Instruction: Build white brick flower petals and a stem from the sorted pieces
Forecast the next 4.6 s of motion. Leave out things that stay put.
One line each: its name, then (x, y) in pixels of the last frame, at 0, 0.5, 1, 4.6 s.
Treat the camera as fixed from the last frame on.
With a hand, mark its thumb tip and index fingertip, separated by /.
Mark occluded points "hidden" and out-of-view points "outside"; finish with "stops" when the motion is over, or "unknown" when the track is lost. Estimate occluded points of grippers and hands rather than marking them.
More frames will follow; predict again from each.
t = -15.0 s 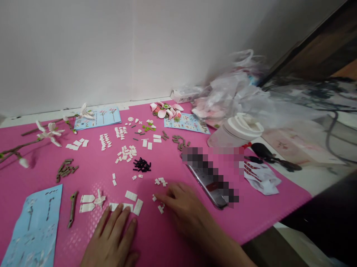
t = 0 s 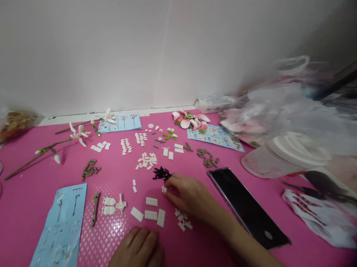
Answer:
left hand: (155, 253)/(161, 245) (159, 248)/(158, 244) (164, 254)/(157, 233) (161, 242)/(156, 238)
right hand: (167, 189)/(167, 191) (164, 186)/(162, 191) (167, 185)/(164, 189) (166, 197)/(168, 207)

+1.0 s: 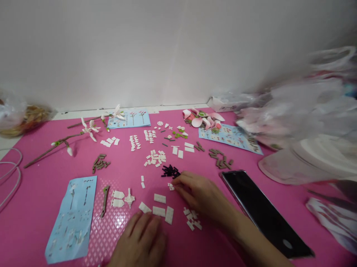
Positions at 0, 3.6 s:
left hand: (174, 252)/(166, 231) (169, 239)/(164, 236)
right hand: (177, 184)/(173, 188) (176, 196)/(177, 207)

